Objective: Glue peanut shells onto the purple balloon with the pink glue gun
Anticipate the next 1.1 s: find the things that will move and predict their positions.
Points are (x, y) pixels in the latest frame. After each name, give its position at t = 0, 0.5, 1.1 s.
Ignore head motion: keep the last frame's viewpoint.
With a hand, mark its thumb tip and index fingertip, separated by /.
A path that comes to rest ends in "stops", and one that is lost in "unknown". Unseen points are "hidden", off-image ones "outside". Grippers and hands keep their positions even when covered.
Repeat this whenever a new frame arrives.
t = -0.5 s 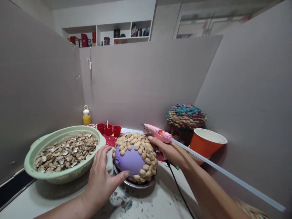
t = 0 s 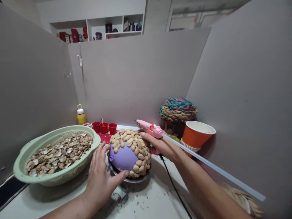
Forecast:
right hand: (140, 132)/(137, 122) (140, 133)/(138, 131) (139, 134)/(141, 136)

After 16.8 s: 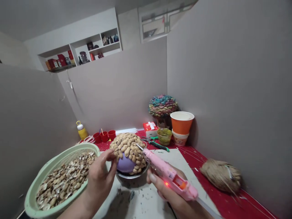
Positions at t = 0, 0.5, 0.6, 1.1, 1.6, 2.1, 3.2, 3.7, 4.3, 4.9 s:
pink glue gun: (168, 173) (164, 177) (164, 177) (163, 178) (166, 172) (159, 172) (158, 176) (156, 181) (158, 191) (170, 175)
peanut shell: (116, 155) hidden hidden hidden (123, 158) (140, 178) (143, 186) (143, 189) (142, 187) (134, 175)
left hand: (115, 161)/(115, 152) (123, 158)/(128, 149) (124, 159)/(129, 150) (122, 158)/(122, 149) (122, 162)/(120, 151) (133, 185)/(136, 174) (143, 185)/(138, 175) (145, 188)/(144, 172) (145, 187)/(134, 182) (136, 176)/(126, 175)
right hand: (149, 169)/(145, 168) (147, 178)/(148, 183) (148, 178)/(148, 182) (146, 177)/(145, 178) (148, 173)/(153, 177) (145, 176)/(152, 182) (142, 184)/(150, 190) (139, 192)/(147, 192) (147, 193)/(154, 196) (152, 174)/(159, 183)

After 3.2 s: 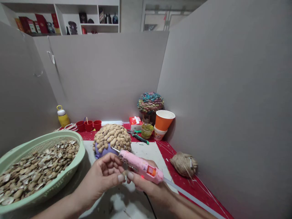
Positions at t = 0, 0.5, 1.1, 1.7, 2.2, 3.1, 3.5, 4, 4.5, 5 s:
pink glue gun: (141, 167) (137, 171) (137, 179) (151, 165) (145, 170) (142, 164) (141, 164) (141, 164) (152, 163) (148, 179)
peanut shell: (125, 176) (124, 178) (123, 176) (117, 165) (125, 172) (126, 171) (127, 172) (127, 173) (117, 162) (112, 156)
left hand: (126, 175)/(121, 166) (127, 178)/(127, 162) (126, 176)/(116, 172) (119, 166)/(109, 165) (123, 170)/(117, 165) (123, 174)/(123, 177) (125, 175)/(125, 177) (126, 176)/(125, 175) (118, 165)/(116, 160) (113, 159)/(110, 156)
right hand: (125, 175)/(131, 179) (120, 181)/(127, 180) (128, 181)/(133, 183) (134, 164)/(140, 172) (125, 174)/(130, 175) (128, 167)/(131, 175) (127, 167)/(133, 178) (125, 169)/(132, 181) (136, 168)/(145, 176) (134, 183)/(151, 187)

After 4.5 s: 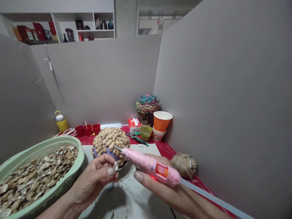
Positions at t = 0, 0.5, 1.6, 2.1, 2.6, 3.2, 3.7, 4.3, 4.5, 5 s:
pink glue gun: (150, 167) (146, 183) (143, 182) (143, 179) (143, 178) (144, 170) (151, 165) (146, 189) (144, 190) (141, 187)
peanut shell: (116, 167) (110, 161) (113, 164) (112, 164) (111, 162) (108, 157) (112, 173) (109, 170) stops
left hand: (116, 170)/(114, 165) (111, 164)/(108, 160) (112, 166)/(103, 162) (112, 165)/(103, 160) (111, 164)/(103, 158) (109, 159)/(101, 156) (111, 174)/(101, 171) (109, 175)/(99, 168) (109, 172)/(99, 165) (110, 170)/(102, 164)
right hand: (134, 173)/(144, 180) (132, 188)/(150, 191) (134, 184)/(145, 187) (134, 182)/(146, 185) (134, 180)/(146, 184) (129, 172)/(139, 181) (136, 162)/(142, 171) (132, 198)/(147, 199) (131, 198)/(147, 197) (129, 194)/(144, 195)

